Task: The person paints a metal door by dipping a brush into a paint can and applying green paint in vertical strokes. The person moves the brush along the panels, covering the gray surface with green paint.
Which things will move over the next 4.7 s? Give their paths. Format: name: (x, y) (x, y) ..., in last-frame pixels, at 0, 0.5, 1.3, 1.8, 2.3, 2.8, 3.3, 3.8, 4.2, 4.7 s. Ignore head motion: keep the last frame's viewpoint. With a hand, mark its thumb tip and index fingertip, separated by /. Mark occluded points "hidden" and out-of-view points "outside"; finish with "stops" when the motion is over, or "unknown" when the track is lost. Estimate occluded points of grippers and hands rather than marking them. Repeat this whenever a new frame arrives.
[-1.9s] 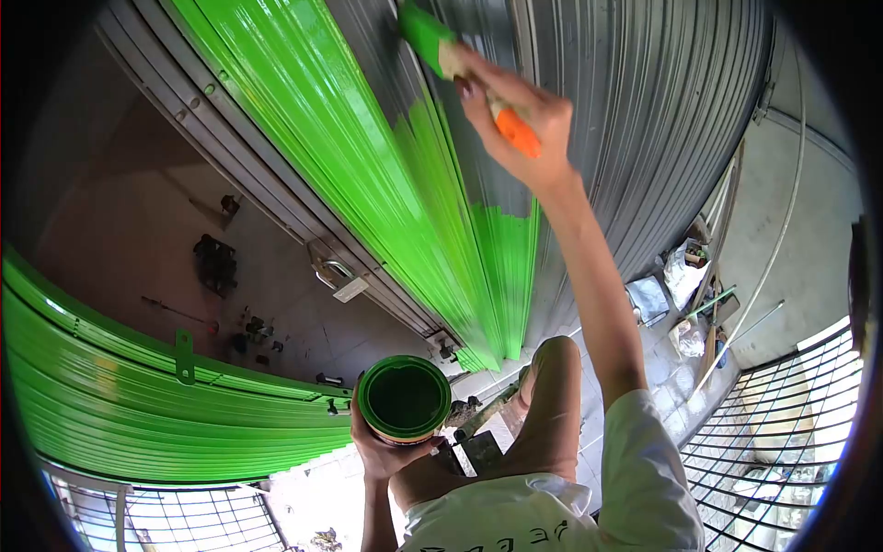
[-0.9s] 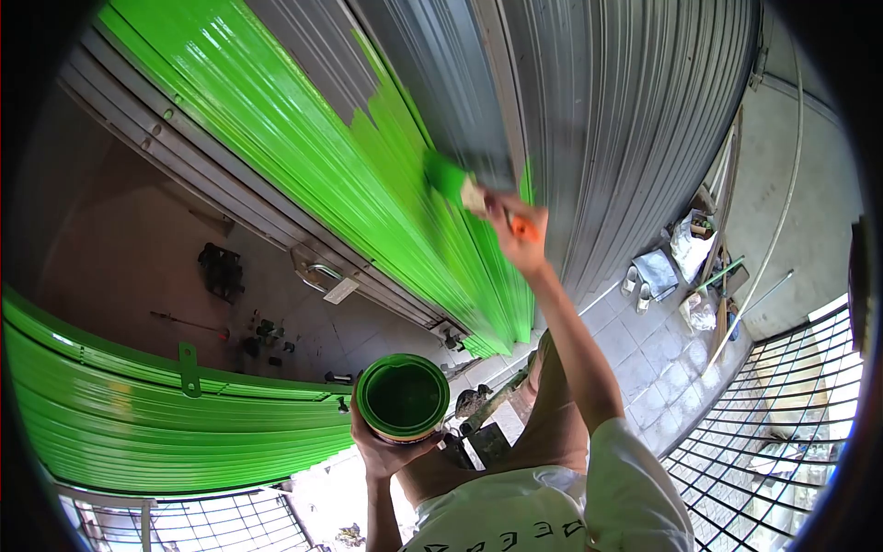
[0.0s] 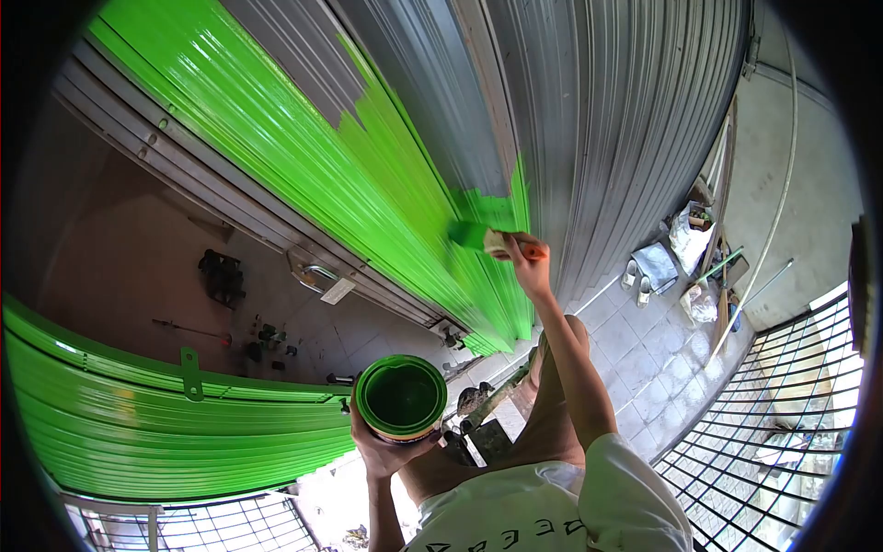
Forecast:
paintbrush with orange-tipped handle: (495, 243) (482, 183) (472, 159) (477, 208) (444, 178) (367, 39) (464, 205) (431, 10) (495, 222) (413, 2)
open can of green paint: (400, 399) (398, 400) (397, 400) (390, 411) (382, 422) (384, 425) (384, 423) (395, 418) (393, 422) (391, 425)
right hand: (506, 238)/(498, 239) (494, 174)/(482, 176) (488, 149)/(476, 151) (473, 198)/(480, 206) (454, 189)/(440, 169) (352, 38)/(355, 30) (469, 205)/(459, 200) outside/(432, 2) (507, 207)/(495, 207) outside

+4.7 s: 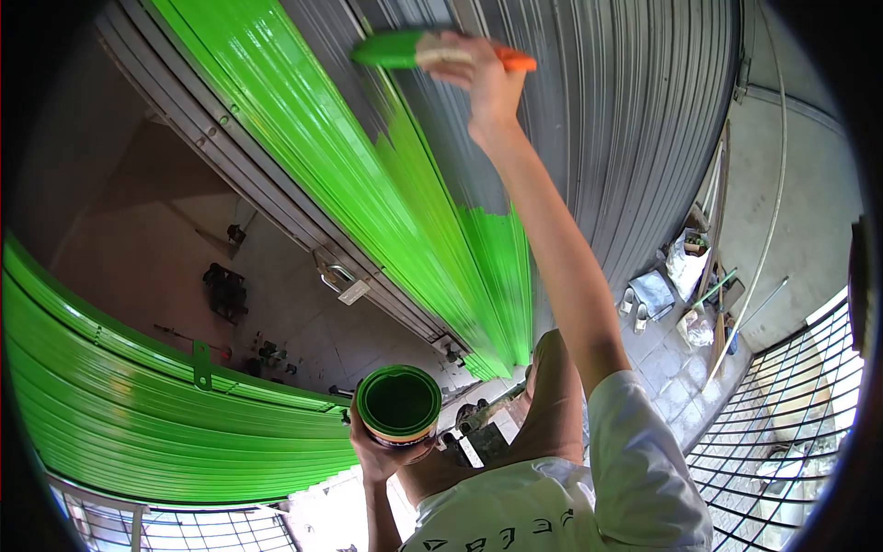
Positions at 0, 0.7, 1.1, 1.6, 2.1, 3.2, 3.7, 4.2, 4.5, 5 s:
paintbrush with orange-tipped handle: (439, 51) (443, 345) (396, 418) (389, 412) (412, 368) (449, 237) outside outside outside outside
open can of green paint: (399, 407) (391, 393) (392, 412) (385, 413) (373, 373) (379, 286) (349, 293) (350, 323) stops
left hand: (432, 440)/(373, 393) (425, 429)/(345, 365) (411, 433)/(337, 380) (406, 436)/(331, 384) (395, 403)/(324, 345) (420, 327)/(331, 258) (390, 338)/(299, 266) (390, 368)/(306, 294) (386, 369)/(306, 297) (380, 368)/(304, 296)
right hand: (464, 38)/(444, 38) (433, 301)/(461, 328) (363, 430)/(402, 413) (363, 415)/(388, 409) (424, 387)/(413, 370) (496, 215)/(468, 220) unknown

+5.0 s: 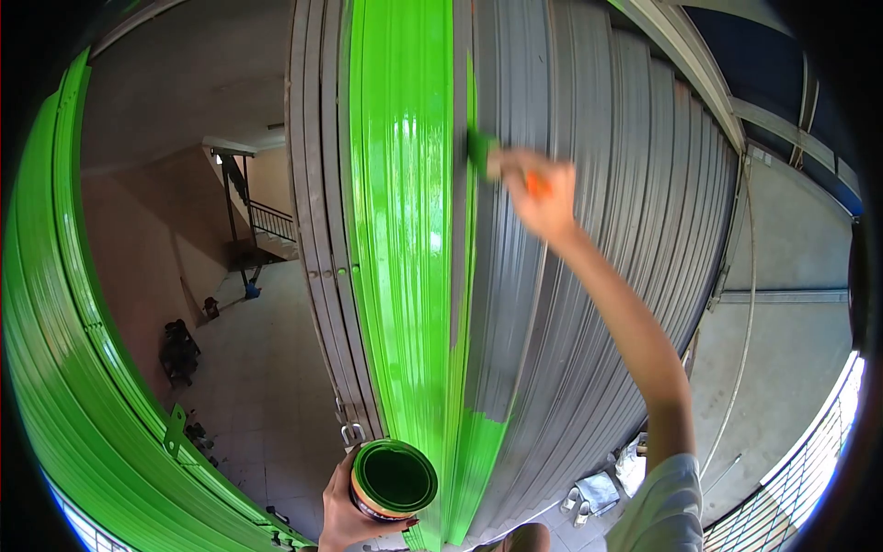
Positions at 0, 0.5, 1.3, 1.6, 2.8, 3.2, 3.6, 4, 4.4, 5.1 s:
paintbrush with orange-tipped handle: (499, 163) (502, 8) (501, 43) (495, 14) (495, 487) (473, 532) (470, 544) (470, 540) (442, 517) (475, 467)
open can of green paint: (392, 482) (398, 462) (400, 465) (404, 470) (411, 521) (420, 542) (423, 548) (413, 546) (394, 521) (417, 477)
left hand: (411, 518)/(362, 449) (410, 499)/(369, 432) (411, 502)/(375, 436) (421, 507)/(380, 438) outside/(377, 490) outside/(382, 513) outside/(383, 522) outside/(373, 521) (406, 548)/(362, 497) (440, 514)/(393, 451)
right hand: (507, 166)/(495, 163) outside (499, 21)/(498, 32) (502, 3)/(502, 17) (519, 456)/(501, 467) (478, 510)/(466, 517) (442, 550)/(473, 540) (447, 550)/(464, 533) (447, 526)/(433, 516) (497, 454)/(478, 457)

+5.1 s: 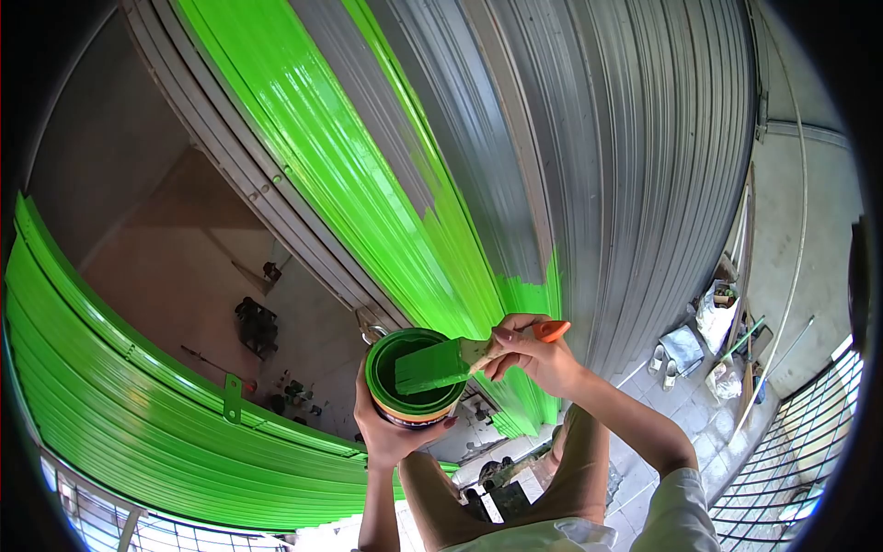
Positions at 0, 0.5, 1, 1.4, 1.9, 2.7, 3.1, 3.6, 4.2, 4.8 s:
paintbrush with orange-tipped handle: (477, 355) (514, 185) (442, 68) (500, 213) (486, 181) (479, 150) (452, 81) (514, 230) (495, 172) (458, 68)
open can of green paint: (415, 378) (421, 354) (413, 376) (404, 396) (394, 408) (399, 402) (406, 399) (400, 405) (393, 413) (393, 413)
left hand: (453, 419)/(381, 352) (460, 400)/(388, 331) (451, 423)/(378, 352) (438, 440)/(371, 371) (429, 452)/(361, 384) (434, 447)/(368, 377) (440, 445)/(375, 374) (434, 449)/(369, 381) (427, 457)/(361, 389) (427, 456)/(362, 389)
right hand: (501, 334)/(482, 341) (523, 153)/(515, 178) (466, 31)/(441, 47) (506, 187)/(498, 201) (510, 160)/(494, 166) (504, 131)/(485, 138) (456, 67)/(447, 75) (522, 208)/(510, 220) (514, 154)/(497, 160) (475, 42)/(455, 49)

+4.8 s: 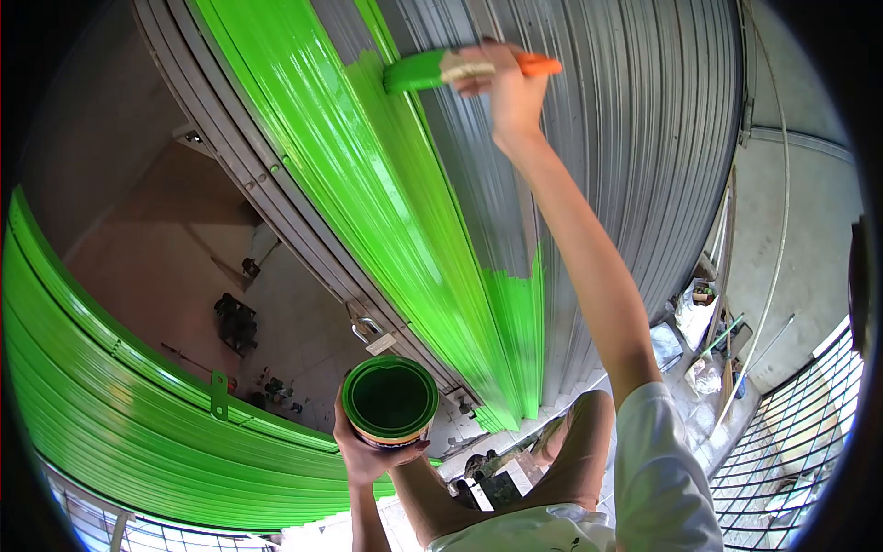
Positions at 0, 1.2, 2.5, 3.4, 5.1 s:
paintbrush with orange-tipped handle: (464, 68) (486, 161) outside outside hidden
open can of green paint: (389, 403) (385, 407) hidden (374, 408) (355, 418)
right hand: (483, 44)/(462, 49) (494, 138)/(483, 152) outside outside outside

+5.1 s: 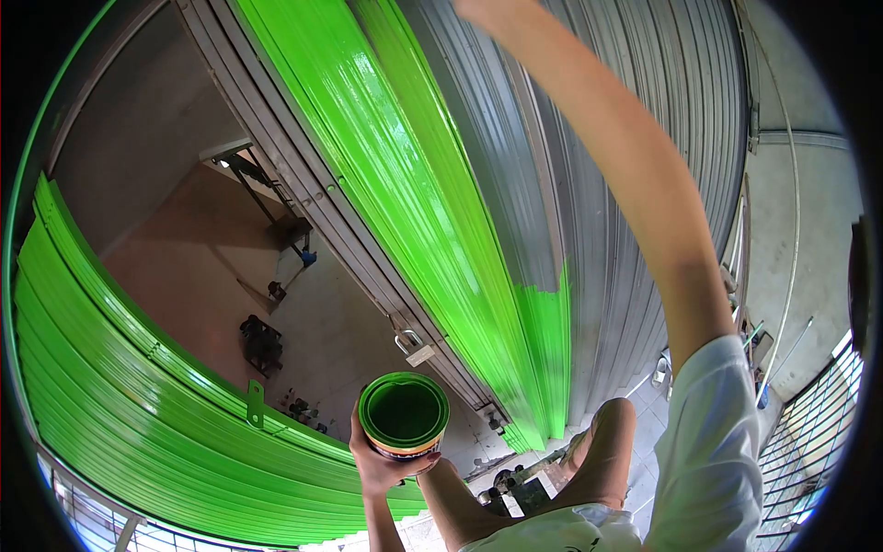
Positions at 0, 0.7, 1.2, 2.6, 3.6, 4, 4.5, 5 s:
paintbrush with orange-tipped handle: hidden (463, 325) (420, 431) (458, 289) (449, 220) (428, 198) (405, 113) (403, 94)
open can of green paint: (403, 415) (408, 410) (411, 440) (391, 336) (366, 291) (357, 259) (321, 183) (318, 154)
left hand: (435, 454)/(375, 393) (442, 447)/(362, 377) (432, 462)/(363, 403) (429, 378)/(348, 293) (403, 339)/(332, 252) (384, 310)/(329, 229) (343, 231)/(298, 167) (348, 192)/(289, 141)
right hand: outside (470, 227)/(480, 288) (384, 429)/(432, 422) (506, 263)/(473, 275) (497, 199)/(463, 202) (476, 185)/(452, 185) (455, 101)/(429, 95) (441, 75)/(416, 86)

